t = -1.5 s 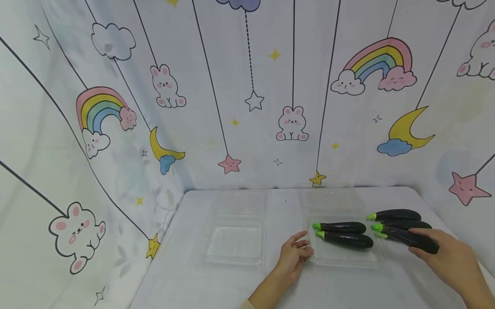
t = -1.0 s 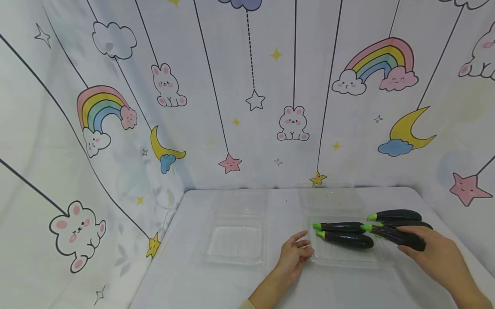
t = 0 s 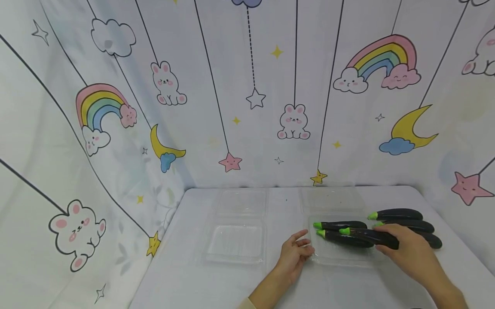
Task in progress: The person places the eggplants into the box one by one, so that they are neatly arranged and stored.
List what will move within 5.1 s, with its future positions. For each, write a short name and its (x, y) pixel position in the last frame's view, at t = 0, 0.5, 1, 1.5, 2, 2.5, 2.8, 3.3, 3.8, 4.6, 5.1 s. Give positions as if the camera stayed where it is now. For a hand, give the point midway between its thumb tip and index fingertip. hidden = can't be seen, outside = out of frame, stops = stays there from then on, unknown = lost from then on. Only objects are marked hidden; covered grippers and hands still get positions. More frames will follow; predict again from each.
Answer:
dark purple eggplant with green stem: (371, 237) (357, 238) (349, 241) (347, 246) (346, 249) (346, 250) (347, 250) (347, 251) stops
left hand: (312, 242) (312, 242) (312, 241) (312, 241) (312, 242) (312, 242) (312, 242) (313, 242) (308, 237) (302, 213) (300, 206)
right hand: (379, 242) (366, 243) (356, 245) (354, 250) (356, 253) (355, 253) (355, 252) (354, 250) (359, 238) (372, 214) (376, 203)

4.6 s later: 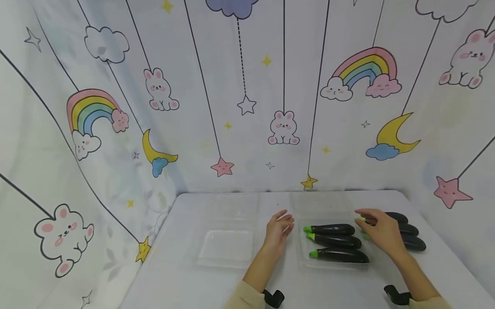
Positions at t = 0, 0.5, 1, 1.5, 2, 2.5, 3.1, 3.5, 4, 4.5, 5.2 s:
left hand: (291, 217) (291, 210) (293, 210) (294, 212) (294, 212) (294, 212) (293, 212) (291, 209) (291, 205) (291, 210) (293, 218)
right hand: (359, 217) (363, 206) (361, 206) (355, 210) (357, 210) (357, 208) (366, 208) stops

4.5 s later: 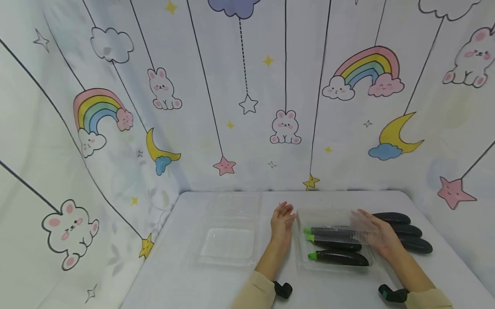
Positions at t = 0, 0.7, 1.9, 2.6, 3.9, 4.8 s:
left hand: (292, 209) (294, 217) (300, 251) (302, 258) (301, 259) (299, 252)

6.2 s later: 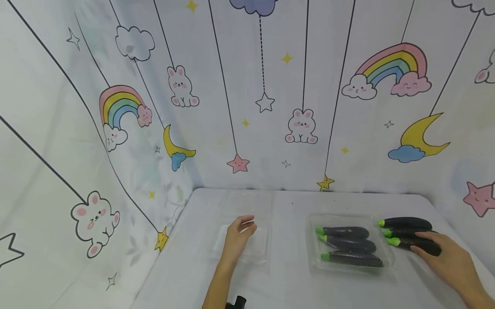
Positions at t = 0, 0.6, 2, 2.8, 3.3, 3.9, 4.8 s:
dark purple eggplant with green stem: (415, 245) (414, 242) (413, 245) (416, 236) (404, 226) (382, 219) (345, 216)
clear plastic clamshell box: (241, 239) (241, 239) (242, 238) (246, 239) (249, 239) (253, 238) (256, 239)
left hand: (256, 222) (216, 220) (213, 226) (216, 226) (220, 226) (225, 226) (228, 226)
right hand: (420, 241) (418, 241) (426, 251) (429, 243) (418, 232) (391, 224) (353, 218)

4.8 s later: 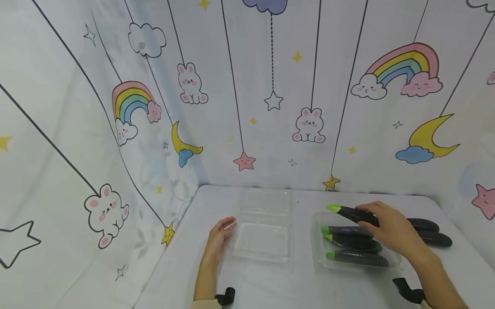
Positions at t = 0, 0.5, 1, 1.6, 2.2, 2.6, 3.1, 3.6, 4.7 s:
dark purple eggplant with green stem: (353, 215) (337, 213) (324, 212) (305, 213) (287, 214) (274, 214) (265, 216) (262, 221) (265, 226)
right hand: (360, 218) (343, 216) (330, 215) (312, 216) (293, 217) (280, 217) (271, 219) (267, 224) (271, 228)

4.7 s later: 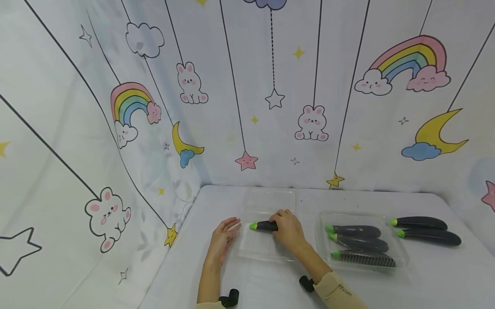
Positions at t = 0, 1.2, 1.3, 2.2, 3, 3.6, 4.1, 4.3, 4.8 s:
right hand: (274, 228) (287, 217) (290, 216) (333, 207) (387, 206) (419, 210) (434, 216) (440, 220) (439, 229)

